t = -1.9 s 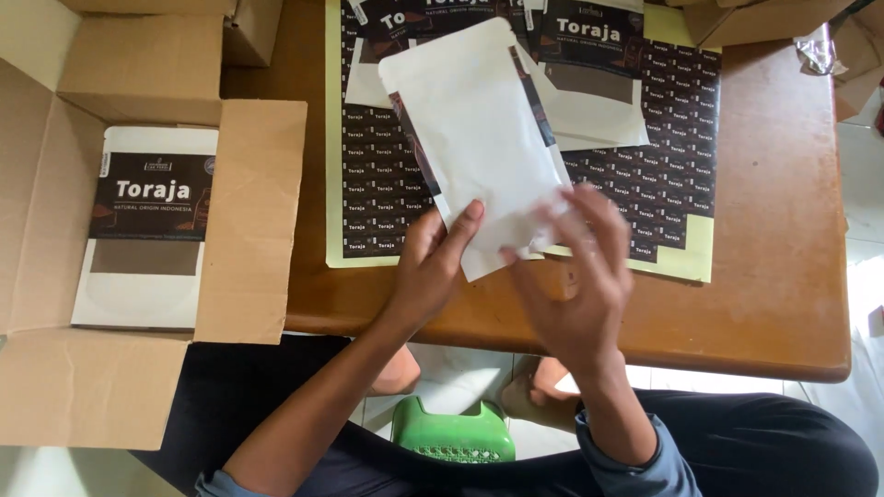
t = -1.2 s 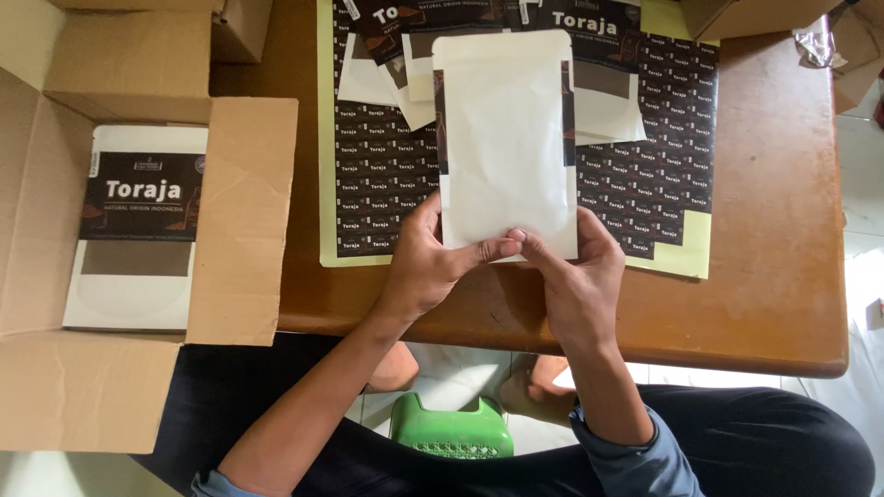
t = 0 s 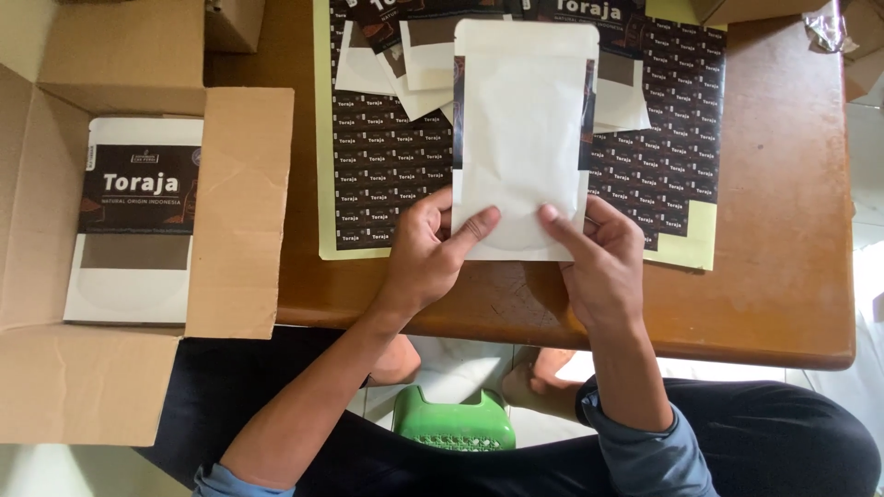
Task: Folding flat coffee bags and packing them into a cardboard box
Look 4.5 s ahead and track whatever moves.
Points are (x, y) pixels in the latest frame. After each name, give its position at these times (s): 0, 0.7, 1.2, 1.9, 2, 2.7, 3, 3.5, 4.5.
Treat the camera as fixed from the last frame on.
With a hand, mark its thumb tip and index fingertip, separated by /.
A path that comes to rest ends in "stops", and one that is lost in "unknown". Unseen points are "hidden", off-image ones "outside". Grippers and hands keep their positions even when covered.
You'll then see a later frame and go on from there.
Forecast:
white coffee pouch with dark label edges: (522, 144) (531, 168) (517, 181) (516, 196) (516, 196) (517, 216) (513, 224) (512, 238) (510, 268)
left hand: (506, 207)/(496, 207) (519, 219)/(503, 221) (505, 217)/(495, 205) (485, 204)/(484, 214) (481, 199)/(485, 212) (490, 208)/(468, 244) (496, 217)/(467, 240) (487, 207)/(456, 246) (487, 204)/(458, 249)
right hand: (540, 209)/(548, 196) (520, 221)/(540, 195) (558, 203)/(550, 199) (561, 207)/(554, 202) (562, 201)/(552, 199) (549, 211)/(553, 206) (549, 208)/(548, 216) (547, 211)/(551, 210) (561, 204)/(563, 239)

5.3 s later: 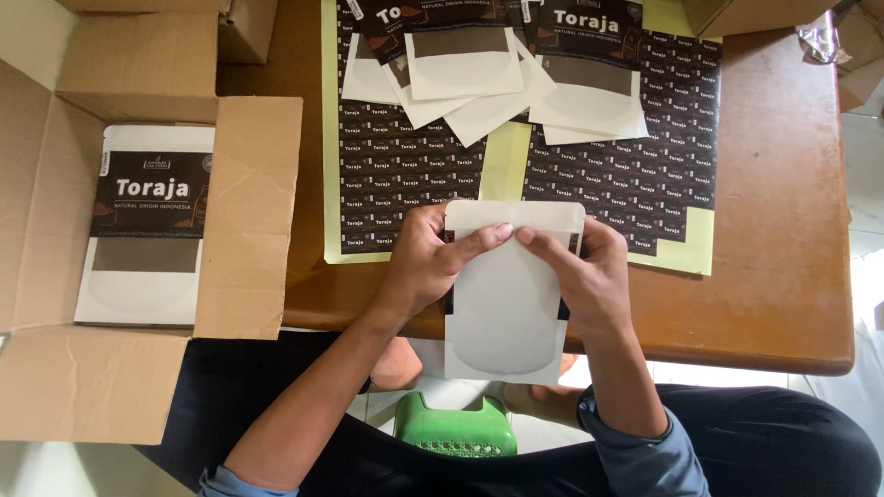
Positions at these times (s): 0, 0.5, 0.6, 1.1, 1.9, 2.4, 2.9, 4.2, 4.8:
left hand: (515, 233)/(500, 240) (511, 240)/(499, 196) (509, 238)/(496, 195) (501, 230)/(486, 184) (491, 221)/(475, 184) (491, 221)/(475, 184) (493, 218)/(479, 184) (496, 214)/(486, 215) (486, 196)/(492, 241)
right hand: (513, 232)/(529, 226) (516, 237)/(538, 196) (520, 235)/(540, 194) (532, 227)/(554, 191) unknown

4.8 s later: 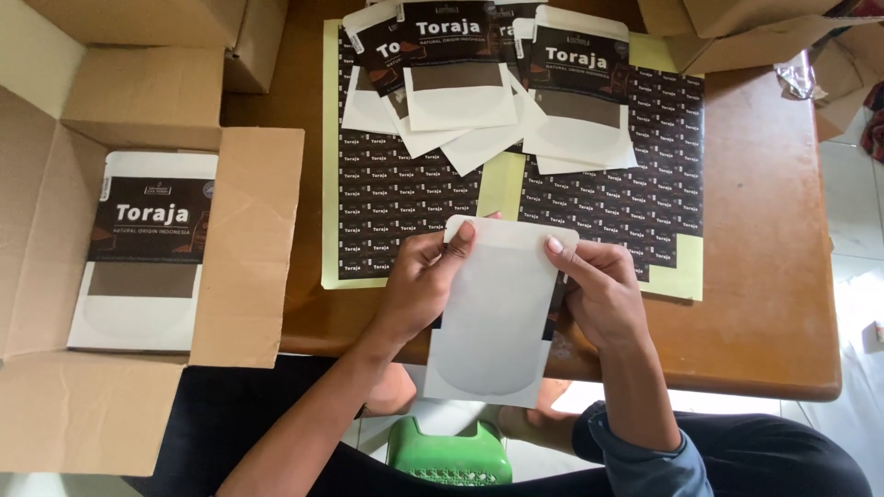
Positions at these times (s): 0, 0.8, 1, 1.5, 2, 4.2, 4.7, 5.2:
white coffee pouch with dark label edges: (497, 309) (494, 309) (495, 311) (495, 313) (500, 310) (502, 325) (502, 328) (510, 309)
left hand: (483, 227)/(489, 270) (456, 222)/(466, 279) (454, 231)/(455, 285) (467, 235)/(460, 287) (498, 252)/(485, 223) unknown
right hand: (547, 245)/(541, 258) (558, 240)/(533, 251) (557, 243)/(533, 255) (557, 240)/(532, 252) (555, 237)/(530, 251) (546, 240)/(537, 287) (544, 242)/(531, 285) (569, 229)/(556, 273)

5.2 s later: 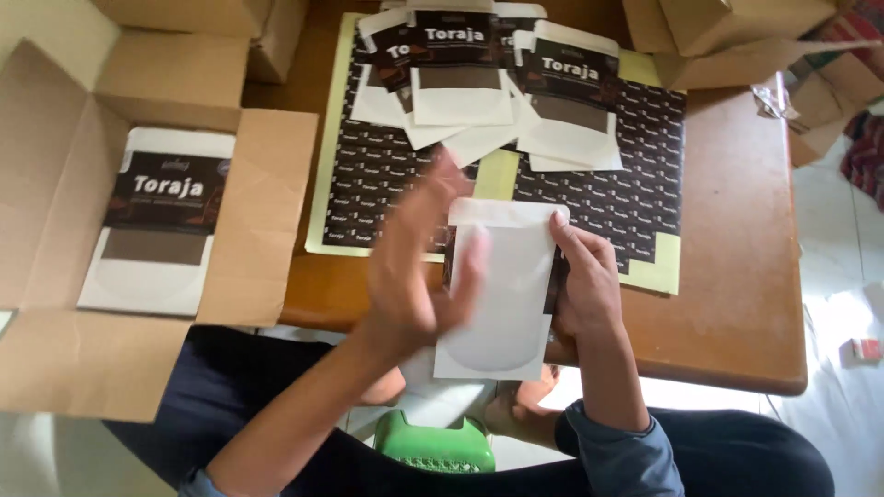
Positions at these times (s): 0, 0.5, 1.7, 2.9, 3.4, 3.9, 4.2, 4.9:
white coffee pouch with dark label edges: (500, 289) (499, 282) (493, 296) (484, 287) stops
left hand: (476, 238)/(460, 191) (477, 218)/(458, 257) (502, 241)/(499, 246) (492, 231)/(484, 235) (491, 220)/(473, 240) stops
right hand: (556, 217)/(543, 256) (538, 215)/(530, 243) (511, 252)/(535, 194) (519, 240)/(545, 192) (530, 234)/(555, 190) (533, 232)/(557, 193) (532, 231)/(558, 188) (538, 231)/(569, 186)

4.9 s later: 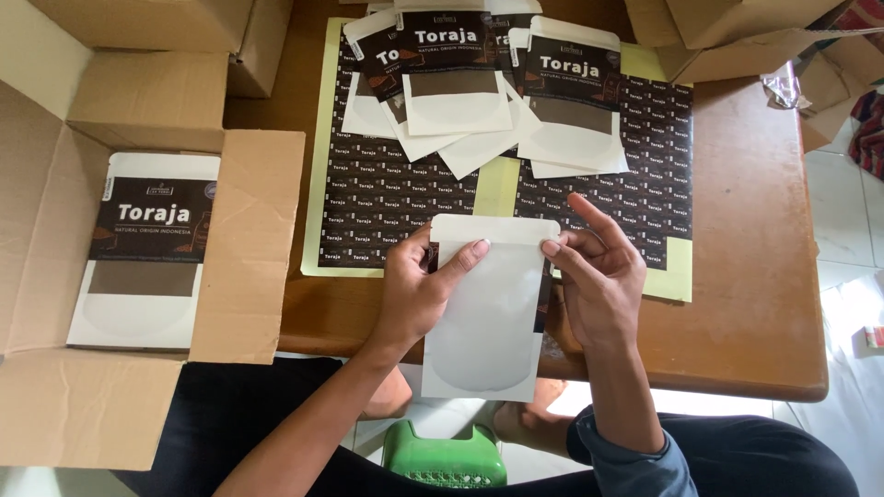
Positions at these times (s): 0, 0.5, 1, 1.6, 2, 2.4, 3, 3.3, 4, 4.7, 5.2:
white coffee pouch with dark label edges: (488, 306) (487, 307) (489, 313) (492, 320) (491, 322) (491, 327) (490, 315) (493, 315) (484, 305) (502, 282) (503, 265)
left hand: (496, 243)/(476, 264) (496, 242)/(474, 265) (501, 251)/(478, 271) (508, 267)/(493, 276) (511, 272)/(498, 277) (506, 262)/(502, 271) (464, 237)/(467, 277) (459, 236)/(475, 273) (427, 210)/(488, 231) (493, 252)/(465, 292) (500, 257)/(475, 285)
right hand: (546, 248)/(577, 198) (539, 251)/(569, 196) (535, 263)/(554, 203) (523, 277)/(539, 203) (518, 282)/(529, 204) (511, 285)/(530, 215) (498, 285)/(506, 275) (501, 279)/(508, 276) (495, 288)/(507, 282) (516, 261)/(528, 266) (494, 280)/(511, 269)

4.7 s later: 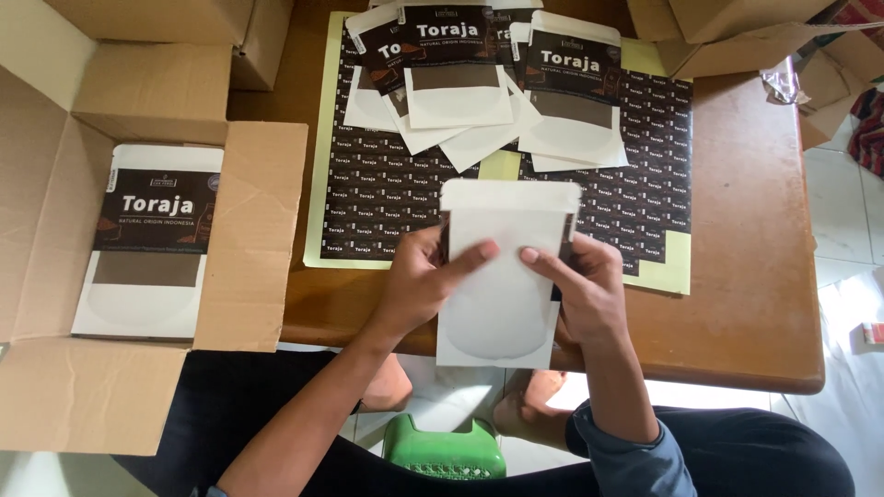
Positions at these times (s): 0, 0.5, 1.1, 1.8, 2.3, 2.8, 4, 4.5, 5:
white coffee pouch with dark label edges: (503, 273) (504, 256) (511, 231) (509, 208) (521, 185) (515, 161) (519, 156) (493, 189) (500, 190)
left hand: (494, 243)/(466, 283) (501, 247)/(476, 275) (511, 259)/(491, 225) (512, 261)/(487, 224) (517, 269)/(489, 232) (506, 261)/(479, 229) (474, 233)/(470, 258) (507, 255)/(491, 249) (478, 225)/(489, 234)
right hand: (517, 253)/(529, 258) (495, 271)/(511, 261) (500, 269)/(525, 234) (506, 264)/(528, 219) (514, 262)/(534, 216) (500, 261)/(514, 249) (550, 240)/(544, 245) (506, 255)/(518, 247) (548, 239)/(540, 239)

